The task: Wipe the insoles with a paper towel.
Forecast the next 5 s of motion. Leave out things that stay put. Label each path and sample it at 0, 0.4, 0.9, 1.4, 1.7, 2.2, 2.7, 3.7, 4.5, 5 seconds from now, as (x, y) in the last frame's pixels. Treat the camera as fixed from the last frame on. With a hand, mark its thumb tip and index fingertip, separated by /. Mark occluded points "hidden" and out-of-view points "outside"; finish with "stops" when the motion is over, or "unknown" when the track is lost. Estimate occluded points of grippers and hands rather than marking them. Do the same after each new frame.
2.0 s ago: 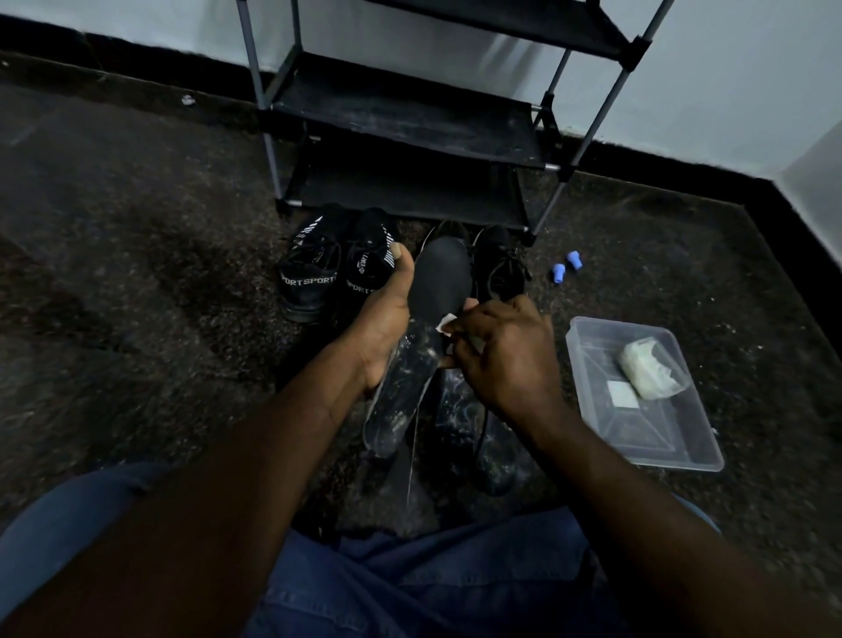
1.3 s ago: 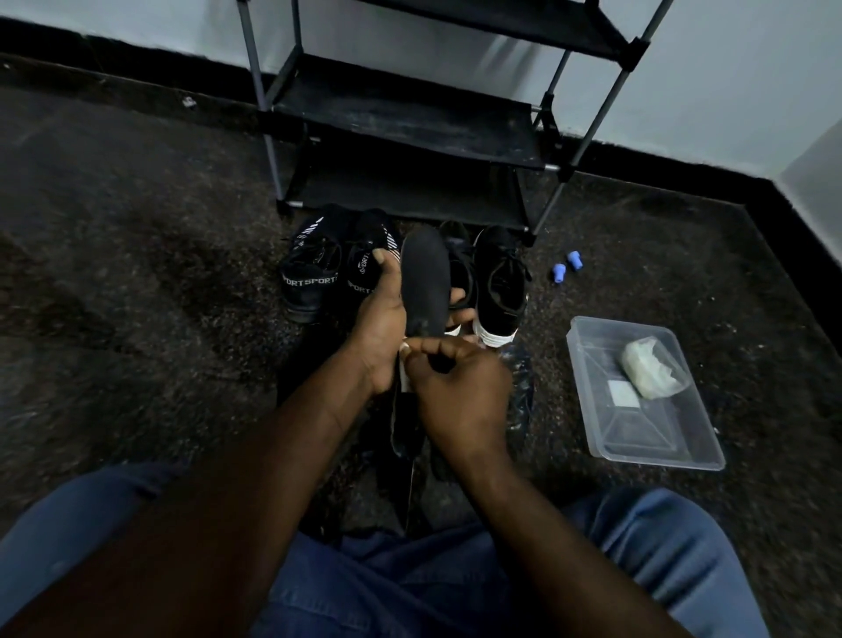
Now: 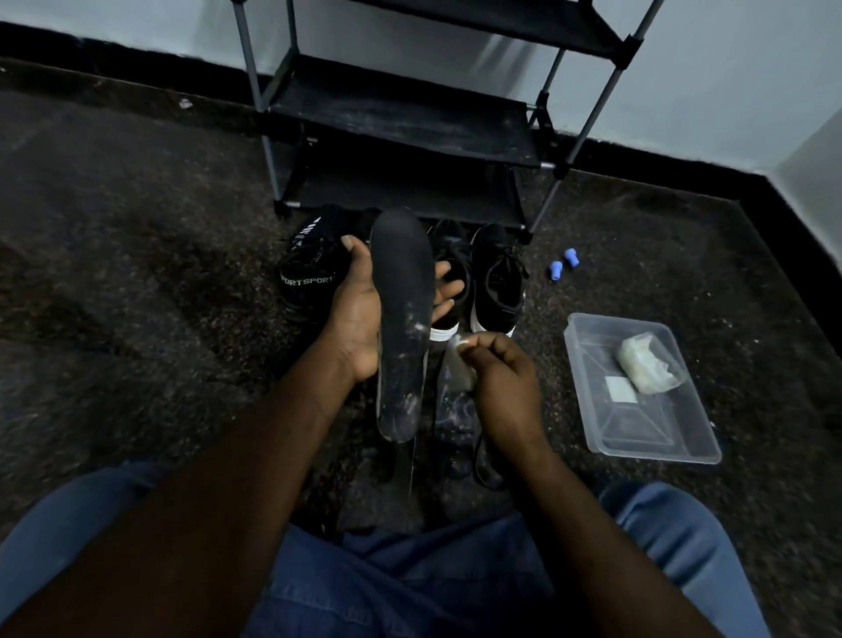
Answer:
plain black insole: (404, 322) (414, 319) (424, 301) (427, 309) (439, 318) (445, 295) (448, 323) (447, 331) (447, 331) (439, 340)
folded white paper towel: (459, 358) (441, 362) (479, 314) (448, 301) (453, 314) (421, 316) (466, 306) (458, 299) (487, 308) (486, 286)
left hand: (354, 242)/(429, 265) (372, 243)/(447, 270) (401, 257)/(459, 272) (405, 257)/(465, 278) (420, 267)/(470, 295) (418, 266)/(470, 301) (422, 275)/(470, 292) (430, 279)/(477, 303) (417, 281)/(467, 294) (408, 264)/(473, 292)
right hand: (462, 347)/(457, 354) (438, 348)/(438, 352) (474, 314)/(475, 302) (461, 309)/(459, 306) (462, 322)/(457, 313) (426, 332)/(418, 323) (473, 318)/(468, 310) (463, 318)/(455, 302) (500, 299)/(490, 293) (493, 282)/(486, 273)

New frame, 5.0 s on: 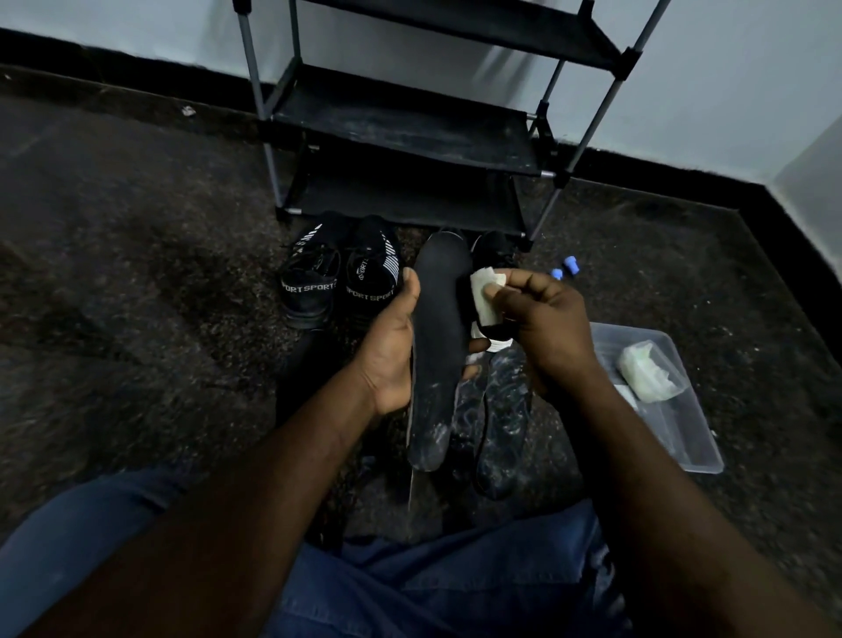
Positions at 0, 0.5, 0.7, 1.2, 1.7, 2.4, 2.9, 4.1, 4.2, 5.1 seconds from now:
plain black insole: (439, 349) (440, 355) (432, 352) (447, 362) (435, 347) (451, 308) (433, 295) (422, 272) (413, 271) (410, 266)
folded white paper towel: (487, 295) (462, 274) (444, 337) (461, 286) (445, 351) (449, 356) (436, 335) (402, 313) (394, 345) (391, 321)
left hand: (410, 272)/(474, 300) (422, 273)/(482, 303) (414, 271)/(472, 299) (427, 281)/(478, 303) (414, 273)/(469, 304) (415, 298)/(486, 325) (407, 292)/(461, 314) (389, 264)/(447, 291) (382, 266)/(439, 287) (376, 259)/(436, 280)
right hand: (494, 290)/(487, 282) (480, 271)/(472, 270) (451, 332)/(453, 335) (479, 290)/(477, 280) (459, 356)/(458, 354) (450, 341)/(458, 351) (449, 336)/(445, 328) (408, 321)/(399, 314) (402, 358)/(393, 361) (396, 332)/(386, 332)

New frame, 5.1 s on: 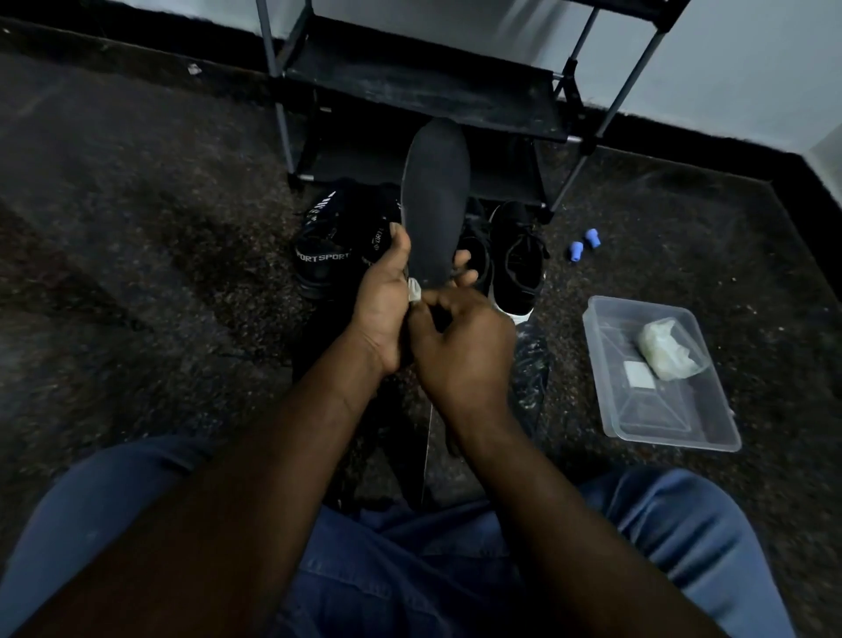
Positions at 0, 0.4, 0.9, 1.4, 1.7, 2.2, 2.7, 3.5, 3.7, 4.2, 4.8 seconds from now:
plain black insole: (433, 234) (409, 223) (450, 211) (441, 211) (441, 214) (442, 214) (443, 217) (457, 226) (459, 235) (453, 228) (461, 223)
folded white paper towel: (414, 291) (452, 351) (458, 324) (436, 318) (455, 306) (466, 312) (445, 319) (452, 295) (430, 314) (439, 309) (479, 269)
left hand: (398, 226)/(458, 250) (378, 217)/(445, 231) (428, 231)/(488, 257) (417, 229)/(475, 253) (421, 232)/(480, 253) (422, 238)/(474, 251) (417, 236)/(472, 255) (426, 249)/(480, 257) (427, 251)/(475, 260) (436, 261)/(465, 257) (457, 277)/(455, 267)
right hand: (420, 303)/(409, 303) (465, 350)/(457, 349) (464, 327)/(456, 325) (446, 336)/(441, 319) (469, 326)/(467, 308) (483, 326)/(480, 320) (451, 337)/(453, 329) (461, 314)/(457, 303) (431, 328)/(425, 313) (447, 327)/(443, 316) (488, 285)/(483, 269)

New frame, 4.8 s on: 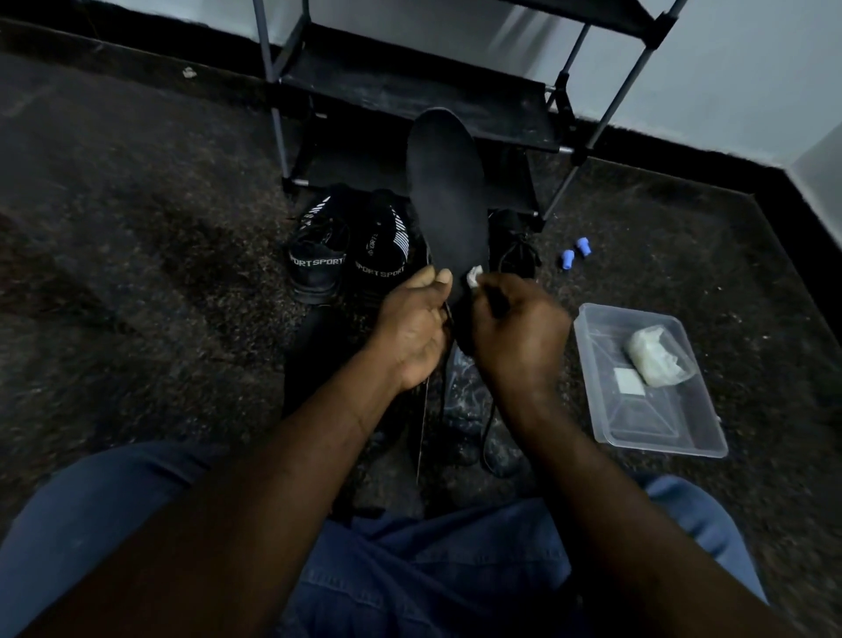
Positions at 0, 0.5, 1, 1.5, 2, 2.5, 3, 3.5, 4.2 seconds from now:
plain black insole: (455, 230) (446, 236) (440, 239) (443, 241) (437, 237) (434, 236) (439, 233) (450, 248) (468, 255)
folded white paper towel: (474, 276) (449, 280) (450, 286) (467, 264) (458, 267) (441, 282) (524, 295) (477, 311) (481, 256)
left hand: (452, 283)/(449, 274) (442, 283)/(450, 274) (439, 288)/(451, 275) (446, 285)/(457, 273) (439, 284)/(448, 271) (433, 282)/(449, 272) (438, 275)/(449, 263) (441, 276)/(454, 265) (459, 286)/(472, 258)
right hand: (482, 292)/(477, 276) (454, 302)/(448, 290) (455, 304)/(451, 297) (470, 274)/(468, 264) (459, 282)/(456, 269) (443, 303)/(440, 297) (531, 296)/(529, 287) (476, 304)/(480, 298) (483, 243)/(512, 241)

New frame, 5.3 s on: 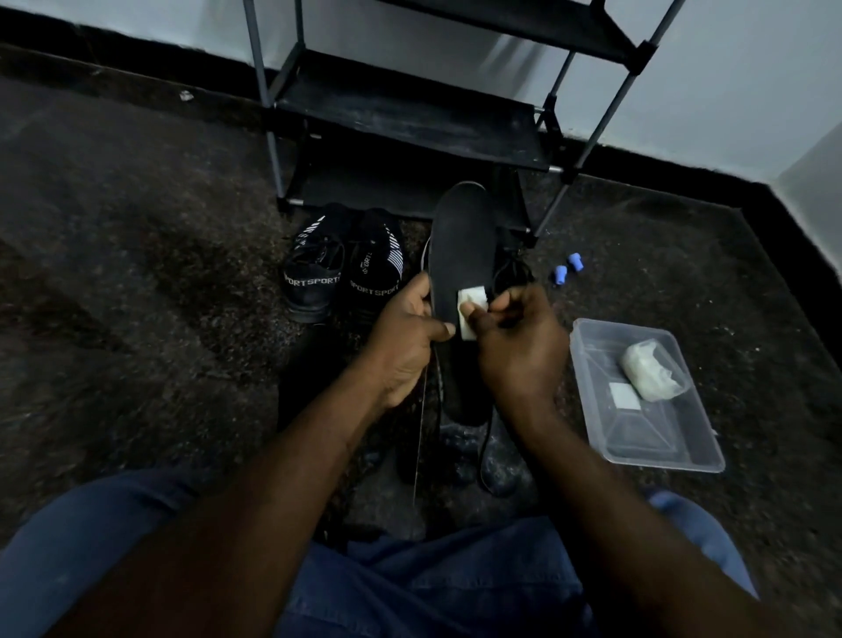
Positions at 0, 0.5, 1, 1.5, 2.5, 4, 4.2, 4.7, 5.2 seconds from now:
plain black insole: (462, 300) (467, 312) (461, 310) (401, 292) (394, 389) (427, 372) stops
folded white paper towel: (472, 310) (473, 323) (479, 350) (455, 426) (456, 444) (481, 382) (480, 383) (473, 364) (481, 368)
left hand: (451, 340)/(467, 289) (452, 348)/(468, 289) (443, 342)/(456, 290) (396, 326)/(399, 276) (381, 380)/(376, 355) (459, 392)/(459, 375) (492, 408)/(482, 387) (456, 362)/(458, 361) (466, 366)/(468, 359)
right hand: (471, 301)/(495, 312) (468, 312)/(497, 322) (477, 340)/(501, 353) (448, 416)/(453, 418) (455, 437)/(456, 437) (492, 398)/(481, 376) (483, 390)/(485, 377) (482, 384)/(484, 370) (494, 376)/(503, 372)

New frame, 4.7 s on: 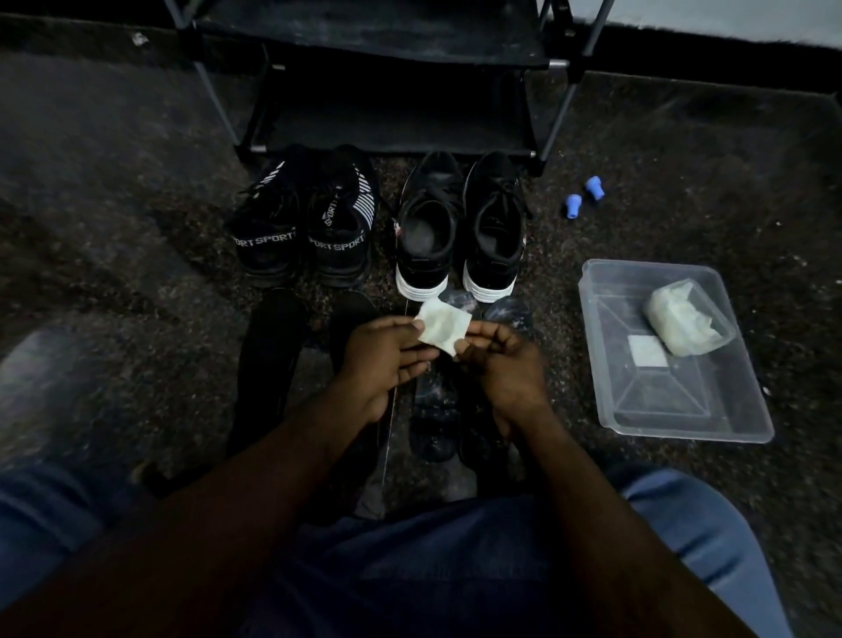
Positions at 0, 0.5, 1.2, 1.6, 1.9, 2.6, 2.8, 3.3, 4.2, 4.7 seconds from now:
folded white paper towel: (443, 325) (454, 330) (448, 333) (451, 321) (456, 326) (481, 331) (470, 336) (461, 338) (489, 333) (466, 342)
blue-grey patterned insole: (437, 381) (437, 381) (437, 381) (437, 381) (437, 381) (437, 381) (437, 381) (437, 381) (449, 364) (435, 347)
left hand: (421, 324)/(425, 323) (435, 328)/(438, 319) (433, 315)/(439, 309) (448, 312)/(437, 297) (452, 310)/(439, 295) (469, 366)/(461, 323) (467, 322)/(462, 311) (452, 330)/(448, 300) (434, 323)/(427, 315) (432, 309)/(440, 290)
right hand: (456, 348)/(459, 332) (469, 339)/(479, 333) (458, 338)/(451, 324) (455, 319)/(449, 335) (464, 325)/(455, 325) (511, 330)/(517, 324) (494, 324)/(489, 306) (466, 338)/(456, 337) (486, 322)/(485, 325) (466, 329)/(459, 334)

